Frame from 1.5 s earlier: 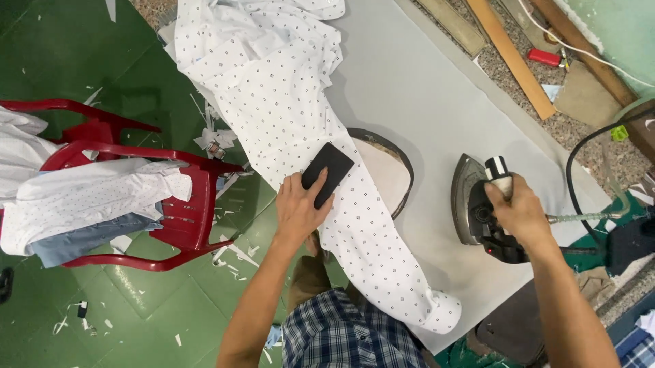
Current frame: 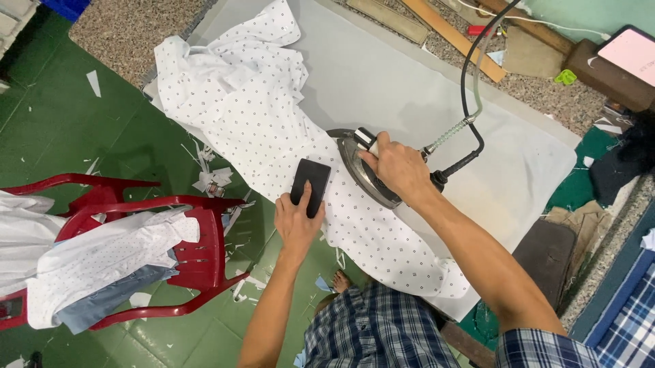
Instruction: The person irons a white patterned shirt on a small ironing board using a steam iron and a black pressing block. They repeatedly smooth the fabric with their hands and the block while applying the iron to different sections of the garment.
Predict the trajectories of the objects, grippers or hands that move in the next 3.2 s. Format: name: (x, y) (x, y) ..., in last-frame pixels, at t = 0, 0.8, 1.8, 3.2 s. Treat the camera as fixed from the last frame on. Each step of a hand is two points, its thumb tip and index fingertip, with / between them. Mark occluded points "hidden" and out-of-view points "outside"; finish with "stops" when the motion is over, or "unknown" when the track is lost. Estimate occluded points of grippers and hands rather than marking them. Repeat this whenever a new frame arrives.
white patterned shirt: (276, 148) (276, 148) (276, 148) (253, 117)
steam iron: (381, 170) (478, 205) (532, 268) (503, 226)
black pressing block: (309, 188) (369, 187) (468, 184) (468, 184)
left hand: (320, 201)/(309, 189) (368, 204)/(369, 184) (269, 142)/(263, 125) (168, 128)/(156, 83)
right hand: (363, 155)/(383, 155) (468, 191)/(485, 190) (490, 286)/(537, 268) (470, 237)/(470, 230)

